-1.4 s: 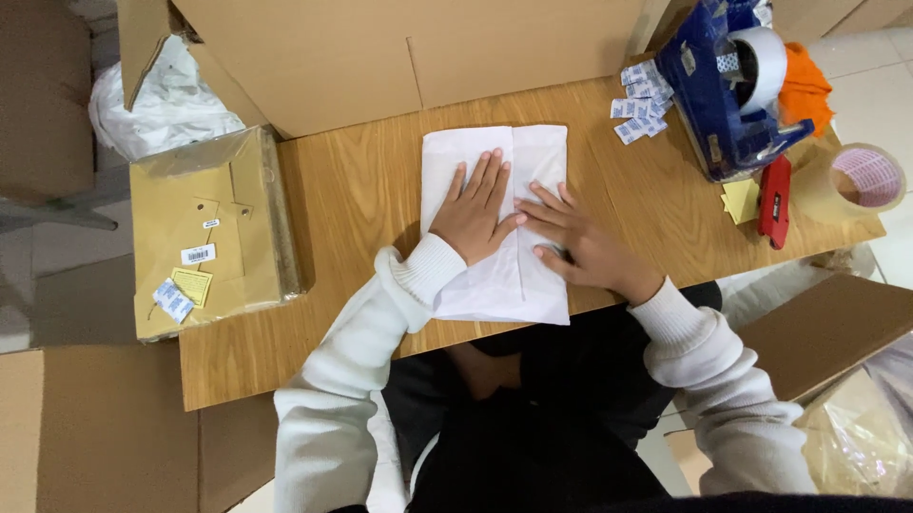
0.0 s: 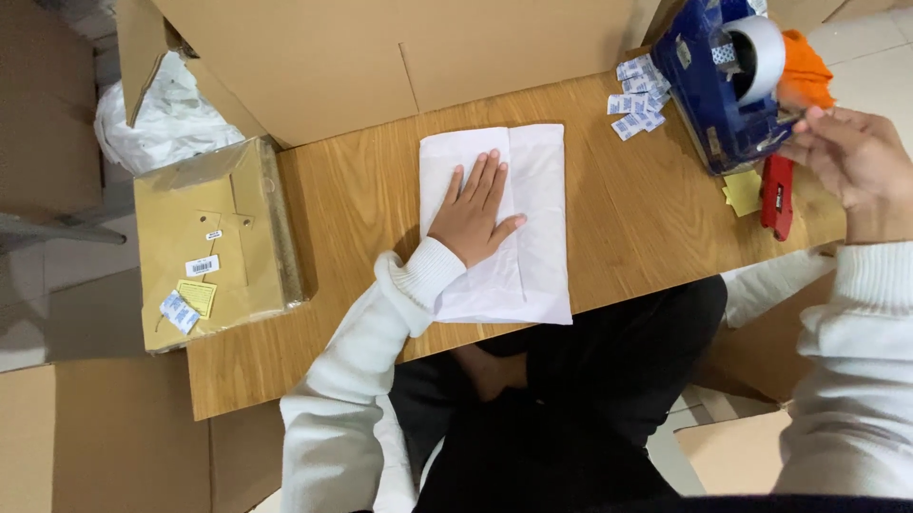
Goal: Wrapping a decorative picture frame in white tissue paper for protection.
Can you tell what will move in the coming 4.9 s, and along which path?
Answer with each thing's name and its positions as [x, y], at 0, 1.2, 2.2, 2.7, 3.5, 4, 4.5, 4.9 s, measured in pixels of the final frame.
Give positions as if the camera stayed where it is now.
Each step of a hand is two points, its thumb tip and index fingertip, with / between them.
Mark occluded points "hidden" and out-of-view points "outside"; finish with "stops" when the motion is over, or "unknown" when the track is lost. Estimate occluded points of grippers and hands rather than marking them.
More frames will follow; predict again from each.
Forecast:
left hand: [522, 218]/[503, 163] [519, 218]/[500, 164] [515, 215]/[502, 167] [500, 210]/[505, 165] [499, 212]/[505, 161] [509, 203]/[502, 157] [509, 209]/[502, 159] [494, 201]/[500, 162]
right hand: [808, 114]/[798, 126] [799, 117]/[781, 162] [549, 202]/[544, 198] [528, 212]/[503, 170] [524, 215]/[517, 177] [522, 214]/[517, 181] [522, 218]/[542, 174] [519, 235]/[502, 209]

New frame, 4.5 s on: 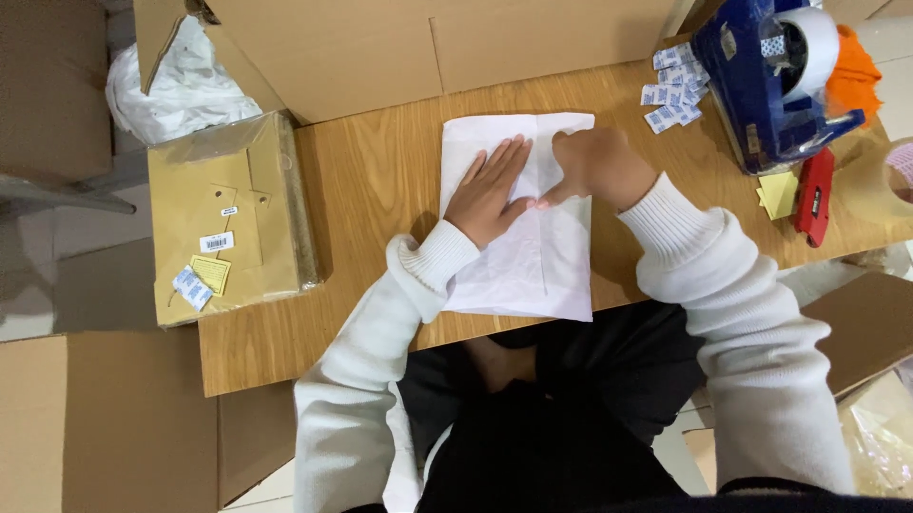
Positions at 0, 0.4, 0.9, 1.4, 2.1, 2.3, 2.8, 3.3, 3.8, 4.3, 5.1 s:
white tissue-wrapped picture frame: [518, 217] [518, 217] [518, 217] [500, 268] [464, 313] [390, 338] [320, 454] [348, 442] stops
left hand: [533, 196]/[529, 143] [516, 187]/[525, 146] [506, 182]/[523, 153] [383, 308]/[374, 289] [411, 415]/[376, 385] [376, 463]/[323, 448] outside [376, 501]/[343, 504] [374, 496]/[335, 507] outside [449, 359]/[443, 332]
right hand: [545, 205]/[568, 161] [543, 223]/[527, 195] [571, 151]/[579, 128] [580, 221]/[600, 202] [547, 292]/[549, 270] [462, 335]/[466, 307] [326, 409]/[322, 391] [359, 379]/[362, 365] [363, 376]/[364, 367] [348, 400]/[345, 388] [481, 300]/[489, 266]

